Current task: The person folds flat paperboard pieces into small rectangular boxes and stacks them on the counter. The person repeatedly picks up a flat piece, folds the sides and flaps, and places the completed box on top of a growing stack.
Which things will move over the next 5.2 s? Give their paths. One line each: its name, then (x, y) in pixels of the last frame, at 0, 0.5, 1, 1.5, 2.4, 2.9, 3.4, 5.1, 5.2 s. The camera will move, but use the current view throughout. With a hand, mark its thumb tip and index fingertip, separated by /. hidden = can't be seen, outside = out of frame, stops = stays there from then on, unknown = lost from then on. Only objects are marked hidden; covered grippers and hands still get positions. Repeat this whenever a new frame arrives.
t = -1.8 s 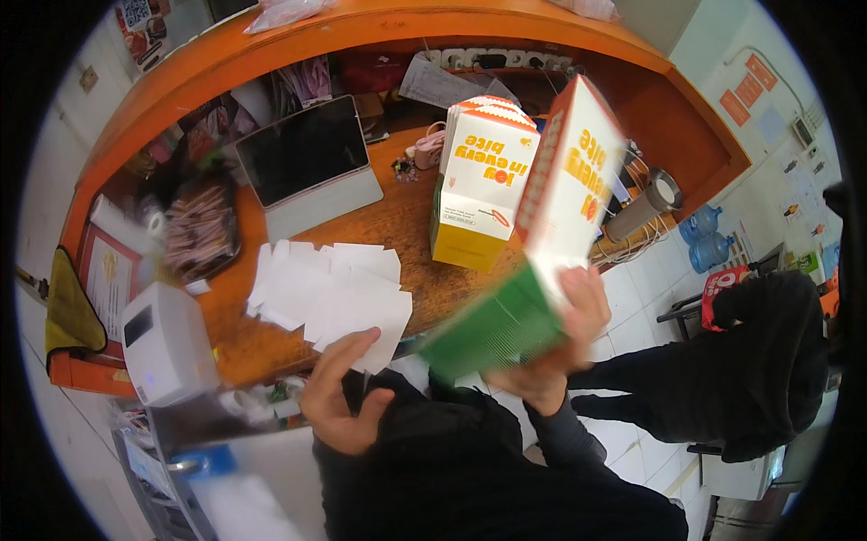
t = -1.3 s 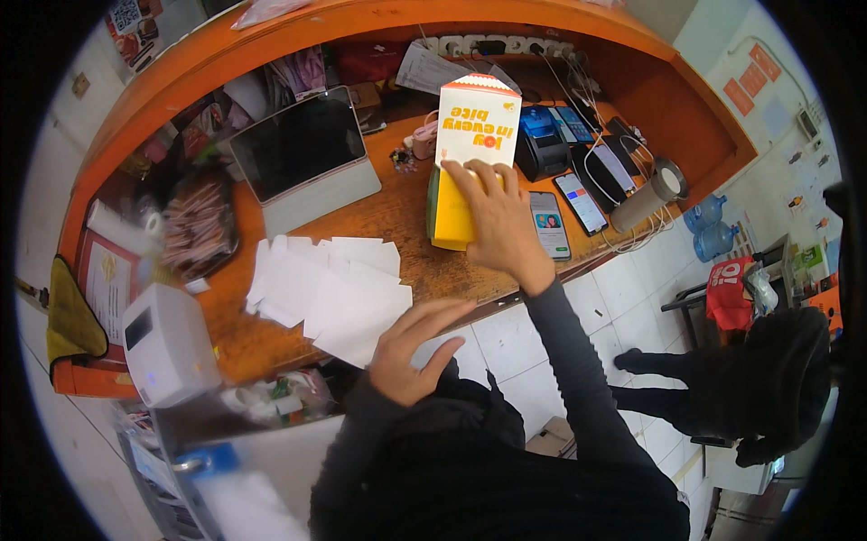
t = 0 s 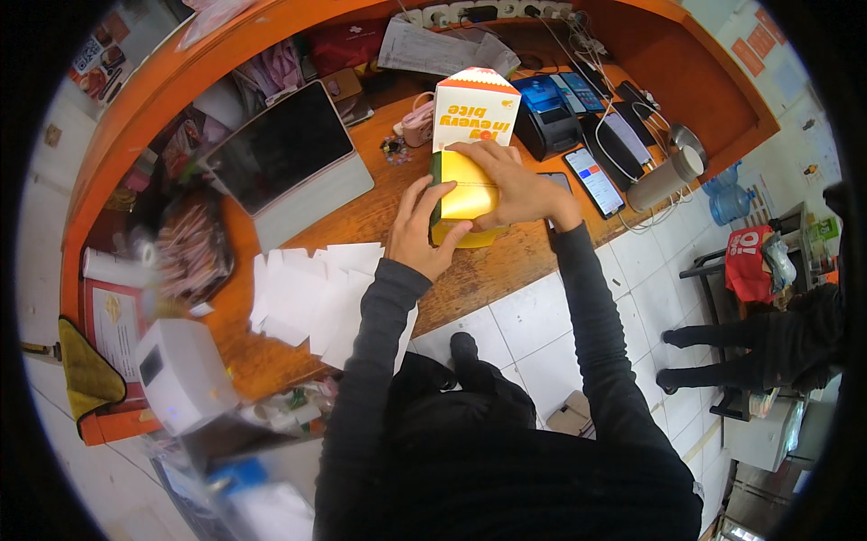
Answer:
yellow, green and white paperboard box: (339, 308) (339, 308) (339, 308) (339, 308) (341, 313) (340, 310) (348, 329) (399, 466) (398, 468)
left hand: (455, 218)/(452, 181) (446, 202)/(441, 176) (444, 191)/(440, 172) (446, 199)/(439, 175) (412, 352)/(393, 296) (353, 321)/(346, 320) (316, 331)/(312, 322) (405, 436)/(406, 438) (407, 437)/(404, 442)
right hand: (474, 221)/(457, 149) (421, 151)/(427, 112) (429, 153)/(422, 140) (450, 133)/(450, 115) (458, 145)/(464, 132) (464, 224)/(454, 207) (412, 335)/(405, 324) (435, 435)/(431, 402) (434, 434)/(431, 405)

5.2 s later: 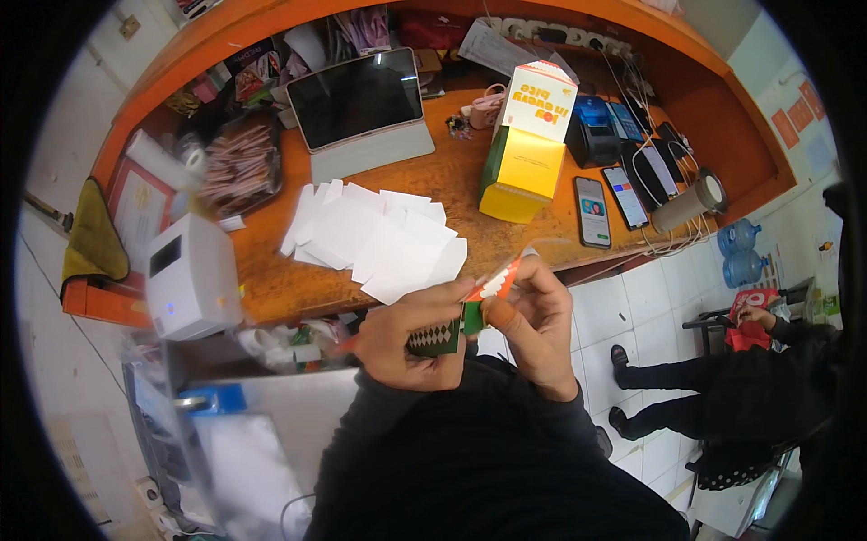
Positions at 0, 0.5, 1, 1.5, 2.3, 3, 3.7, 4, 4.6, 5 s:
yellow, green and white paperboard box: (461, 316) (504, 258) (496, 257) (504, 258) (511, 260) (497, 265) (473, 267) (460, 276) (447, 275) (452, 266)
left hand: (452, 322)/(459, 310) (470, 291)/(455, 277) (459, 286)/(448, 280) (459, 294)/(442, 284) (490, 305)/(482, 292) (463, 282)/(455, 267) (423, 258)/(417, 251) (451, 290)/(433, 259) (445, 288)/(434, 267) (464, 289)/(446, 266)
right hand: (488, 310)/(490, 281) (466, 294)/(496, 243) (457, 294)/(476, 248) (467, 291)/(476, 257) (498, 276)/(514, 255) (454, 292)/(462, 256) (510, 271)/(526, 228) (502, 287)/(479, 266) (483, 319)/(484, 298) (470, 300)/(469, 278)

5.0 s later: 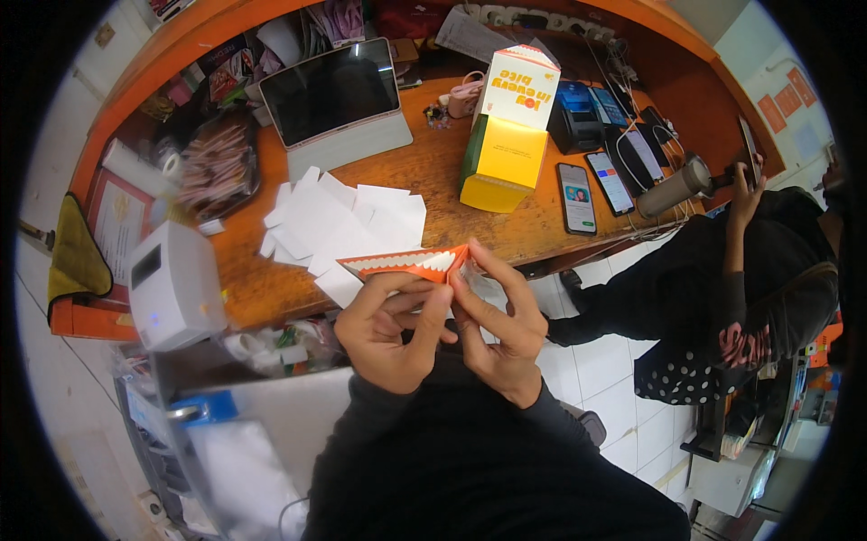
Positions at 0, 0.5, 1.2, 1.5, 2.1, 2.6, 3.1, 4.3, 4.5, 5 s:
yellow, green and white paperboard box: (431, 275) (460, 238) (451, 224) (455, 204) (526, 278) (524, 271) (493, 331) (375, 288) (374, 287) (360, 273)
left hand: (446, 295)/(425, 271) (432, 291)/(401, 238) (421, 307)/(423, 289) (436, 297)/(449, 269) (448, 290)/(445, 269) (443, 287)/(438, 271) (431, 296)/(416, 280) (447, 297)/(425, 265) (447, 302)/(423, 265) (437, 307)/(409, 259)
right hand: (453, 304)/(450, 282) (493, 273)/(502, 273) (498, 267)/(540, 231) (435, 329)/(466, 281) (457, 300)/(462, 267) (449, 295)/(456, 257) (451, 309)/(480, 261) (468, 299)/(471, 281) (467, 304)/(469, 289) (448, 315)/(445, 302)

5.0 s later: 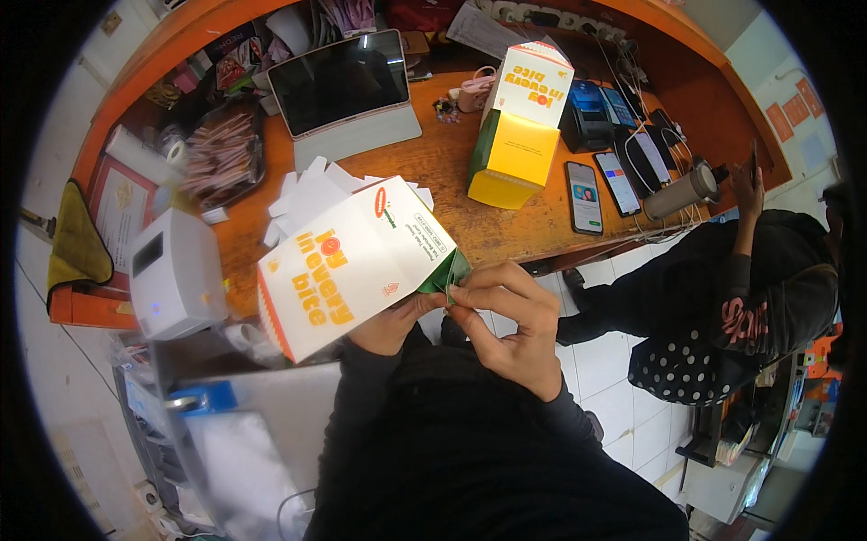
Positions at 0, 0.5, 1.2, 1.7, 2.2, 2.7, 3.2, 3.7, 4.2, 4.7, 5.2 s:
yellow, green and white paperboard box: (368, 264) (369, 262) (457, 260) (474, 277) (487, 249) (501, 252) (509, 251) (482, 256) (462, 242) (435, 259) (417, 252)
left hand: (445, 300)/(418, 251) (433, 289)/(406, 250) (400, 413)/(471, 327) (420, 266)/(427, 244) (466, 277)/(464, 259) (459, 272)/(452, 261) (474, 289)/(459, 266) (415, 259)/(401, 262) (462, 280)/(450, 261) (443, 277)/(435, 260) (442, 296)/(429, 267)
right hand: (458, 309)/(455, 295) (440, 309)/(428, 274) (525, 249)/(524, 229) (477, 292)/(503, 284) (508, 259)/(512, 231) (468, 292)/(472, 247) (469, 289)/(474, 247) (534, 257)/(585, 245) (497, 279)/(488, 258) (475, 280)/(479, 264) (454, 310)/(453, 290)

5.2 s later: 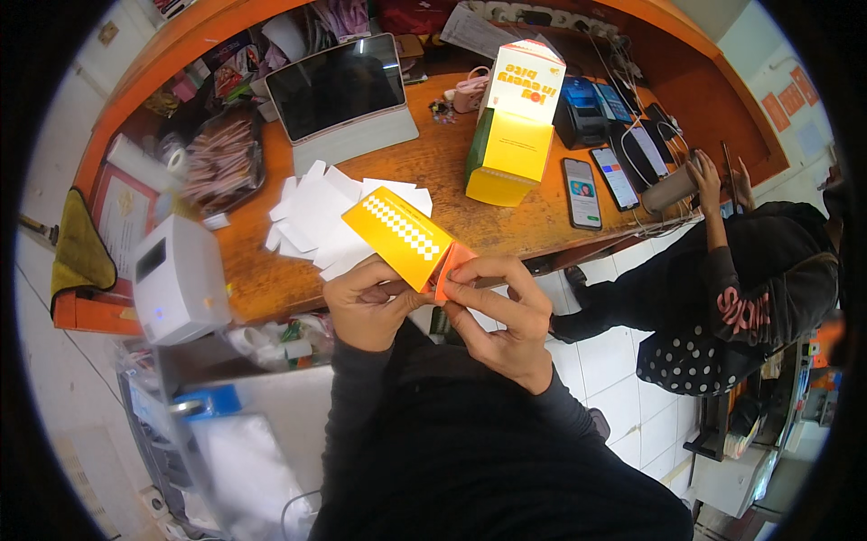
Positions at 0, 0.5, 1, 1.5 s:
yellow, green and white paperboard box: (413, 250) (405, 213) (569, 134) (510, 136)
left hand: (439, 293)/(425, 265) (437, 274)/(442, 260) (462, 290)/(473, 270) (436, 293)/(443, 282)
right hand: (451, 307)/(449, 287) (475, 280)/(462, 240) (550, 194)/(593, 127) (523, 155)/(515, 95)

